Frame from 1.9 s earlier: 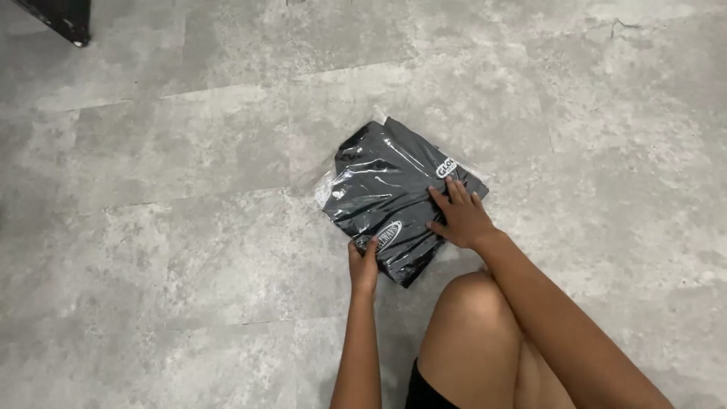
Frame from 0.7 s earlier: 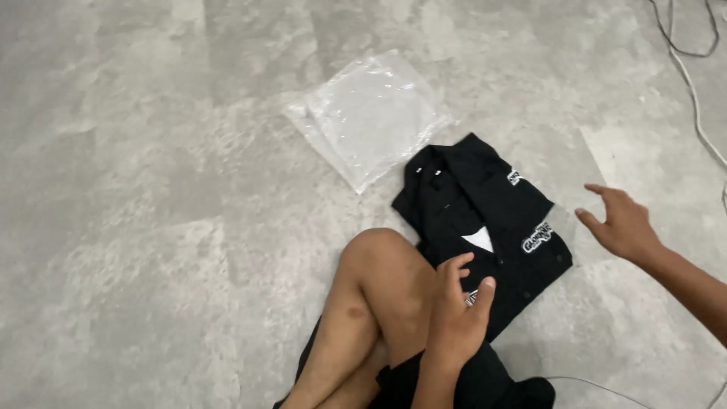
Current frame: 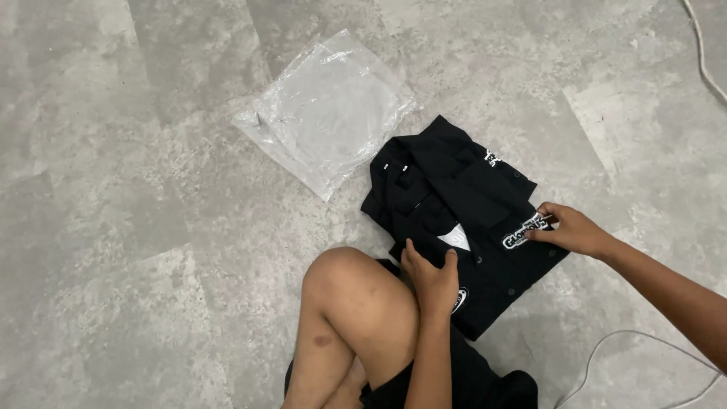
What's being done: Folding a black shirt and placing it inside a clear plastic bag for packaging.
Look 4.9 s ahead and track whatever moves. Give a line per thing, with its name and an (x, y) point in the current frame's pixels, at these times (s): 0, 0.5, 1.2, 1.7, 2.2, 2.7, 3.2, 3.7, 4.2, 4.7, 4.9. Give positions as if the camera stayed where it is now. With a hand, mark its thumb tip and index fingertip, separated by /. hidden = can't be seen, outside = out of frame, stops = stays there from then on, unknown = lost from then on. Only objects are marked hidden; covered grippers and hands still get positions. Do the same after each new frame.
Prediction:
folded black collared shirt: (470, 236) (472, 235) (478, 240) (487, 234) (523, 217) (523, 227) (485, 226) (183, 307) (201, 349) (193, 356) (194, 357)
left hand: (451, 249)/(406, 241) (456, 257)/(411, 239) (455, 256)/(413, 239) (453, 254)/(411, 238) (421, 247)/(420, 237) (446, 242)/(453, 247) (431, 252)/(419, 228) (153, 352)/(135, 329) (198, 387)/(187, 398) (188, 391)/(182, 393) (187, 393)/(179, 394)
right hand: (526, 236)/(535, 228) (516, 237)/(510, 222) (528, 233)/(518, 242) (520, 234)/(503, 216) (561, 208)/(539, 177) (563, 217)/(540, 183) (543, 198)/(531, 186) (266, 231)/(263, 206) (256, 296)/(254, 275) (263, 295)/(263, 270) (268, 292)/(267, 268)

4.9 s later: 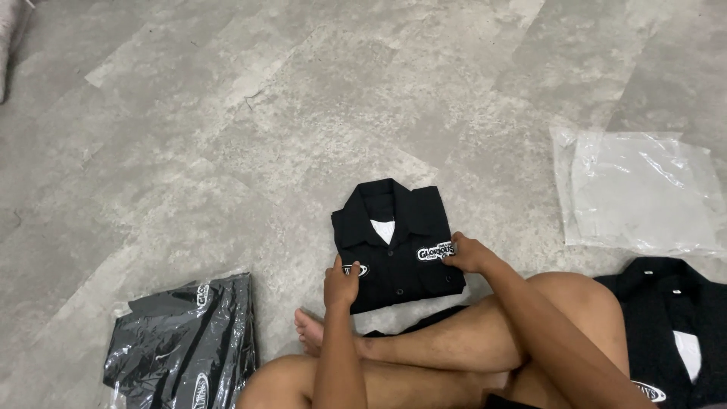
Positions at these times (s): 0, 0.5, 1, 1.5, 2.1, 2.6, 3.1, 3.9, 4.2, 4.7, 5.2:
folded black collared shirt: (395, 248) (395, 248) (395, 249) (396, 249) (398, 248) (384, 258) (394, 245) stops
clear plastic bag: (643, 191) (643, 191) (643, 191) (643, 191) (643, 191) (643, 191) (643, 191) (668, 198) (721, 213) (538, 176) (357, 198)
left hand: (356, 261)/(339, 255) (358, 268)/(340, 261) (358, 271)/(340, 264) (358, 271)/(341, 264) (362, 271)/(343, 264) (350, 257)/(326, 248) (617, 234)/(600, 211) (629, 230)/(619, 223) (626, 228)/(590, 218) (522, 173)/(478, 175) (344, 252)/(331, 249)
right hand: (444, 260)/(452, 245) (441, 261)/(451, 246) (441, 261)/(451, 246) (442, 261)/(453, 245) (441, 260)/(454, 245) (570, 188)/(575, 176) (634, 250)/(657, 235) (646, 255)/(643, 246) outside (591, 219)/(577, 224) (429, 246)/(407, 229)

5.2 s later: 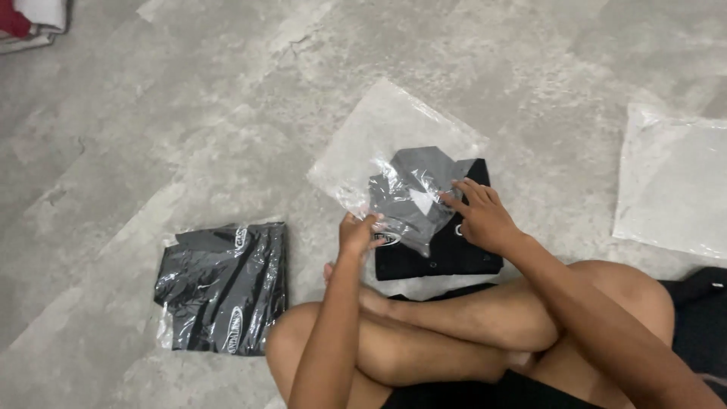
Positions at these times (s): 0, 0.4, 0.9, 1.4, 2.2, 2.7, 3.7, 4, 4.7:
folded black collared shirt: (432, 218) (432, 218) (432, 218) (432, 218) (430, 217) (461, 211) (478, 212) (471, 215) (468, 230)
clear plastic bag: (398, 161) (426, 177) (420, 183) (401, 199) (342, 197) (338, 187) (311, 175) stops
left hand: (378, 215)/(364, 210) (423, 245)/(407, 263) (420, 229)/(431, 222) (406, 234)/(402, 216) (386, 221)/(365, 206) (380, 233)/(358, 212) (395, 204)/(388, 209) (415, 225)/(401, 231) (407, 218)/(403, 210)
right hand: (468, 220)/(447, 200) (452, 242)/(450, 220) (444, 252)/(441, 253) (454, 257)/(450, 257) (444, 233)/(440, 209) (459, 237)/(480, 209) (447, 185)/(477, 153) (445, 188)/(452, 177) (455, 237)/(452, 219)

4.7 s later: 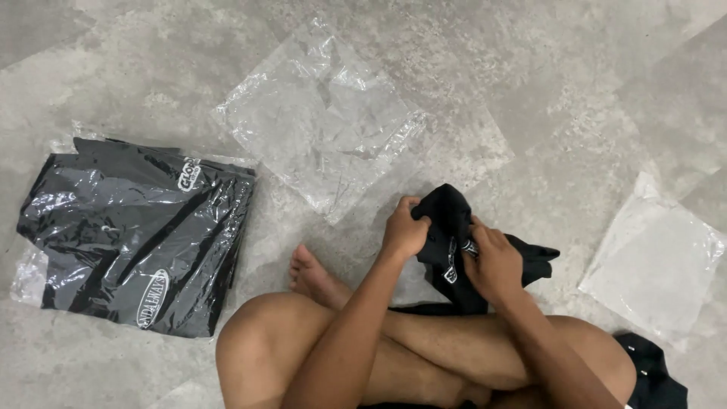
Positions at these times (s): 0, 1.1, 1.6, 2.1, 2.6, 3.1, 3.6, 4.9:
folded black collared shirt: (477, 248) (487, 224) (489, 234) (487, 234) (511, 224) (500, 215) (494, 201) (442, 204)
clear plastic bag: (320, 119) (356, 131) (358, 134) (361, 134) (447, 131) (469, 128) (452, 139) (449, 138)
left hand: (428, 219)/(419, 203) (387, 207)/(389, 192) (393, 210)/(392, 195) (393, 202)/(392, 205) (450, 195)/(448, 193) (486, 217)/(483, 218) (500, 233)/(489, 224) (389, 171)/(381, 172)
right hand: (463, 251)/(469, 233) (474, 229)/(475, 195) (471, 239)/(461, 205) (465, 239)/(455, 207) (495, 224)/(485, 194) (492, 216)/(494, 189) (473, 223)/(501, 164) (498, 185)/(502, 175)

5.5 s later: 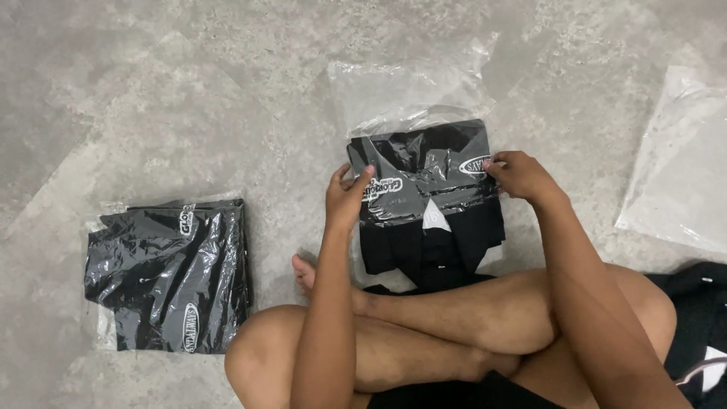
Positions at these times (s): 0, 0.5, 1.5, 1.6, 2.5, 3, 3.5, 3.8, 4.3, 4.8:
folded black collared shirt: (427, 202) (420, 207) (403, 170) (402, 165) (403, 179) (406, 173) (420, 174) (406, 185) (374, 201) (412, 172)
clear plastic bag: (417, 139) (405, 153) (386, 121) (382, 119) (386, 131) (388, 126) (400, 134) (378, 149) (348, 176) (394, 138)
left hand: (372, 167)/(350, 168) (388, 197)/(370, 202) (376, 212)/(321, 190) (405, 218)/(362, 172) (443, 245)/(452, 216) (348, 197)/(343, 198) (383, 208)/(367, 210) (418, 219)/(406, 186) (414, 217)/(415, 207) (350, 194)/(324, 194)
right hand: (485, 164)/(492, 164) (482, 189)/(489, 180) (476, 162)/(478, 166) (482, 164)/(464, 173) (448, 205)/(431, 202) (422, 213)/(432, 206) (435, 208)/(442, 198) (420, 222)/(437, 205) (417, 222)/(427, 205) (424, 214)/(430, 200)

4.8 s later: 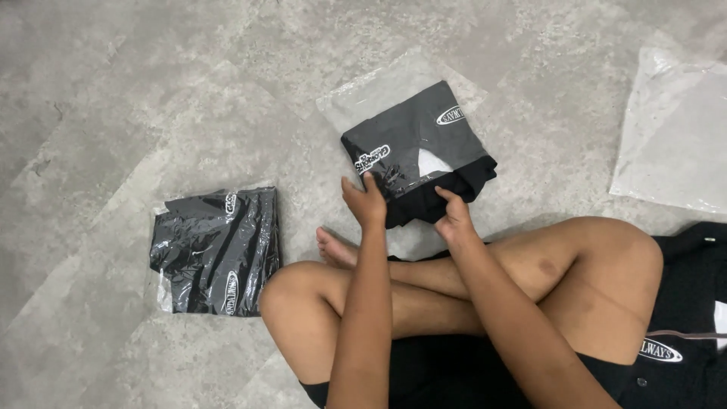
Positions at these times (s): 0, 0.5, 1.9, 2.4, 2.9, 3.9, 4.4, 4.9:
folded black collared shirt: (418, 153) (431, 144) (430, 139) (431, 139) (421, 143) (429, 136) (429, 139) (430, 128)
clear plastic bag: (401, 125) (415, 121) (414, 122) (415, 119) (413, 125) (422, 129) (423, 132) (429, 128)
left hand: (365, 172)/(344, 177) (399, 174)/(386, 189) (431, 249)/(432, 249) (407, 190)/(403, 165) (489, 175)/(478, 149) (402, 195)/(409, 203) (461, 182)/(465, 167) (467, 184)/(473, 180)
right hand: (430, 188)/(437, 180) (445, 177)/(447, 171) (438, 179)/(445, 178) (436, 178)/(454, 178) (442, 157)/(457, 162) (432, 183)/(442, 176) (438, 165)/(445, 161) (446, 154)/(437, 161)

